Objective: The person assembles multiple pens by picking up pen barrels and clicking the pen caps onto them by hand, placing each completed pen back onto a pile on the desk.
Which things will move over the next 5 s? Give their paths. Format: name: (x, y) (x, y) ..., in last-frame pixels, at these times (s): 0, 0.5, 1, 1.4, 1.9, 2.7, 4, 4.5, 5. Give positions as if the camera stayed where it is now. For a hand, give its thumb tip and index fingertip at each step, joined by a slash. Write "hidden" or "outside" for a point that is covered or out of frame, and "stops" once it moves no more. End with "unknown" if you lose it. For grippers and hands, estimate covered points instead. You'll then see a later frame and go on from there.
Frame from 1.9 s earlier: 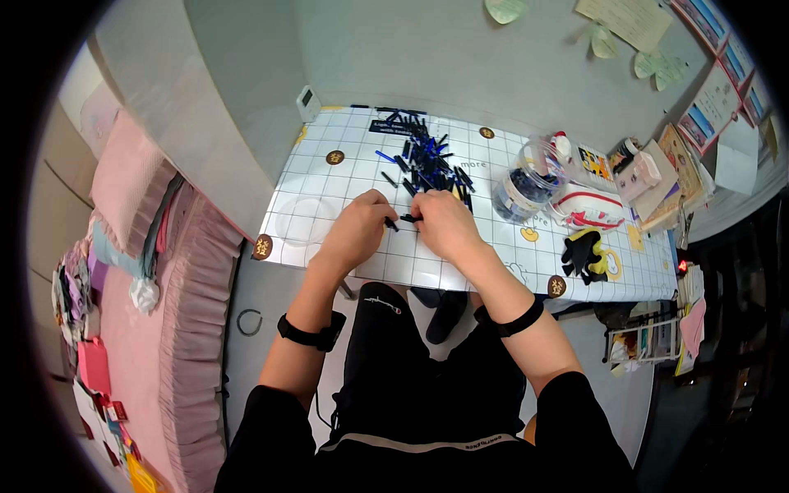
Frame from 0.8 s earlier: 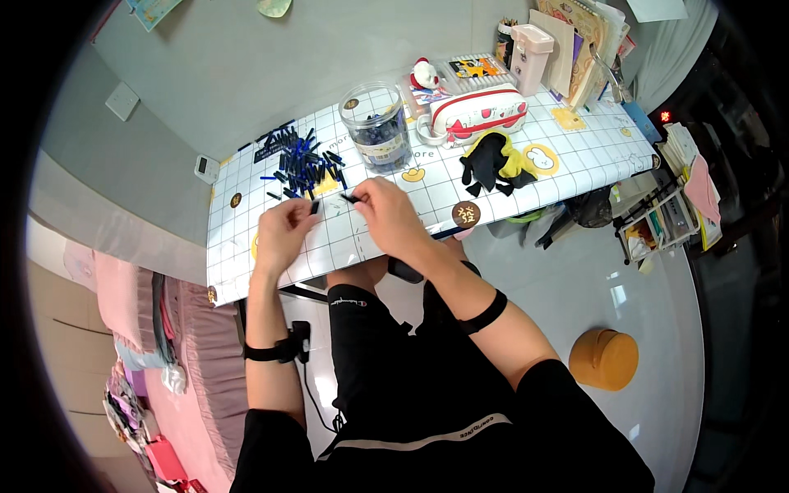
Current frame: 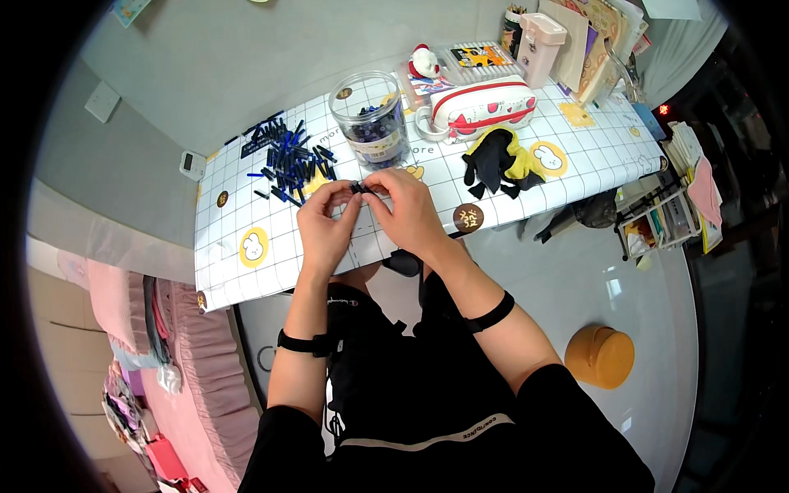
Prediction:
bunch of dark ink cartridges: (357, 187) (362, 188) (365, 191) (368, 192) (374, 191) (390, 101) hidden hidden hidden
bunch of dark ink cartridges: hidden hidden hidden hidden hidden hidden (350, 218) (364, 229) (370, 223)
left hand: (382, 196)/(373, 181) (386, 193)/(379, 177) (383, 194)/(379, 182) (387, 195)/(382, 181) (391, 192)/(386, 181) (403, 99)/(399, 88) (357, 215)/(353, 195) (372, 220)/(367, 204) (359, 215)/(354, 199)
right hand: (393, 192)/(395, 182) (396, 189)/(395, 178) (397, 192)/(393, 179) (397, 193)/(393, 179) (399, 191)/(398, 179) (421, 102)/(420, 87) (393, 207)/(386, 188) (386, 231)/(383, 200) (385, 227)/(389, 198)

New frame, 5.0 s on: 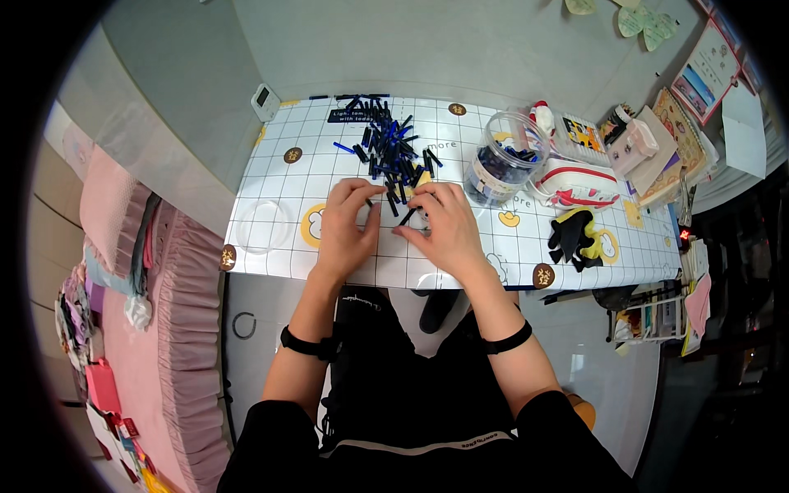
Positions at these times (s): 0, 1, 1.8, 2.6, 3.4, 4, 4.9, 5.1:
bunch of dark ink cartridges: (407, 217) hidden (410, 202) (404, 197) (395, 204) (402, 205) stops
left hand: (402, 206)/(405, 189) (403, 204)/(397, 184) (408, 213)/(409, 200) (425, 198)/(421, 190) (417, 208)/(412, 197) (420, 208)/(415, 199) stops
right hand: (423, 227)/(437, 202) (447, 198)/(453, 192) (444, 194)/(436, 193) (433, 199)/(435, 188) (427, 211)/(428, 197) stops

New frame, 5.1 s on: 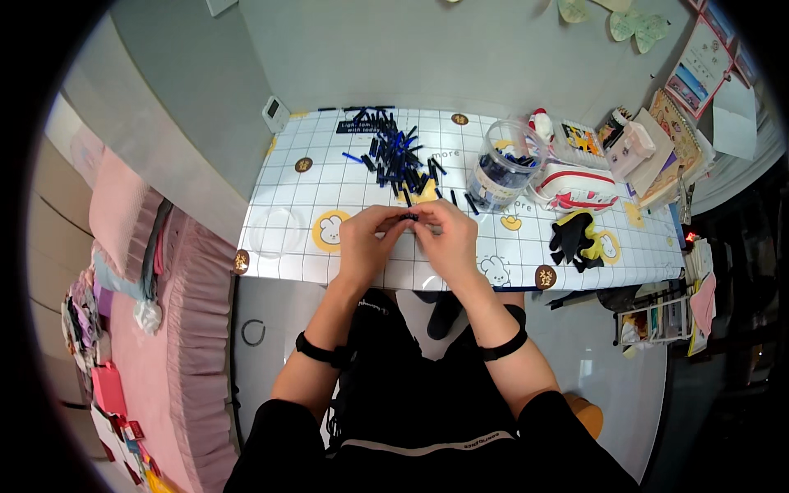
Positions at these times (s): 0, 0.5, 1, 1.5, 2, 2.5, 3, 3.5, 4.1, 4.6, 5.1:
bunch of dark ink cartridges: (411, 217) (488, 168) (505, 140) hidden hidden hidden hidden hidden hidden hidden hidden
bunch of dark ink cartridges: hidden hidden hidden (440, 201) (447, 195) (435, 207) (436, 217) (435, 213) (423, 203) (419, 214) (419, 218)
bunch of dark ink cartridges: hidden hidden hidden hidden (426, 228) (395, 212) (399, 211) (403, 209) (409, 198) hidden hidden
left hand: (428, 221)/(426, 207) (496, 172)/(500, 157) (520, 139)/(530, 123) (437, 210)/(451, 188) (439, 228)/(444, 224) (414, 215)/(416, 209) (437, 197)/(420, 195) (417, 210)/(412, 202) (430, 207)/(427, 195) (435, 221)/(432, 209) (433, 221)/(432, 206)
right hand: (437, 219)/(437, 203) (517, 172)/(520, 155) (537, 146)/(541, 133) (474, 225)/(476, 207) (470, 219)/(471, 203) (468, 214)/(462, 211) (474, 220)/(467, 218) (466, 216)/(461, 208) (449, 212)/(447, 199) (449, 218)/(450, 204) (447, 221)/(448, 205)

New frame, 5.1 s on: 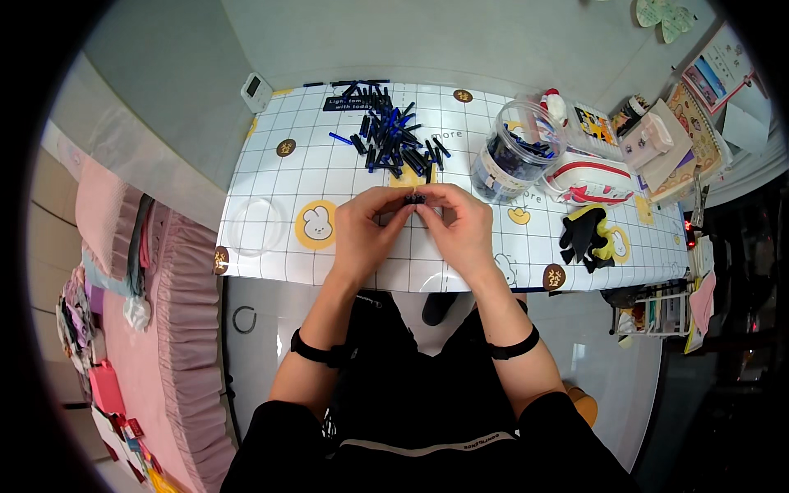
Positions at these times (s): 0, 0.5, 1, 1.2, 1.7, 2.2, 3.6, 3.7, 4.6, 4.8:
bunch of dark ink cartridges: (414, 200) (415, 198) (414, 198) (410, 195) (438, 174) (496, 110) hidden hidden hidden hidden
left hand: (429, 203)/(428, 187) (427, 203)/(430, 186) (430, 203)/(429, 186) (427, 200)/(426, 186) (455, 180)/(457, 167) (517, 116)/(523, 98) (411, 201)/(414, 184) (412, 205)/(415, 192) (408, 213)/(403, 202) (408, 212)/(400, 204)
right hand: (445, 203)/(446, 186) (444, 204)/(442, 182) (443, 204)/(442, 184) (439, 200)/(438, 183) (471, 181)/(474, 165) (535, 121)/(538, 109) (436, 205)/(428, 182) (445, 201)/(439, 189) (462, 194)/(460, 188) (462, 192)/(462, 187)

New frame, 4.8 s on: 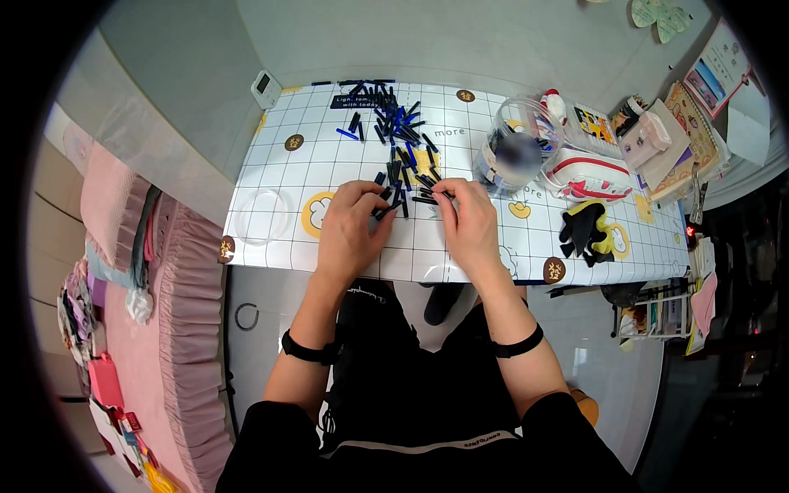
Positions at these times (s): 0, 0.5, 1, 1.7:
bunch of dark ink cartridges: (425, 198) (418, 197) (411, 197) (408, 191)
right hand: (463, 192)/(464, 187) (456, 199)/(450, 187) (447, 202)/(443, 194) (445, 197)/(440, 187)

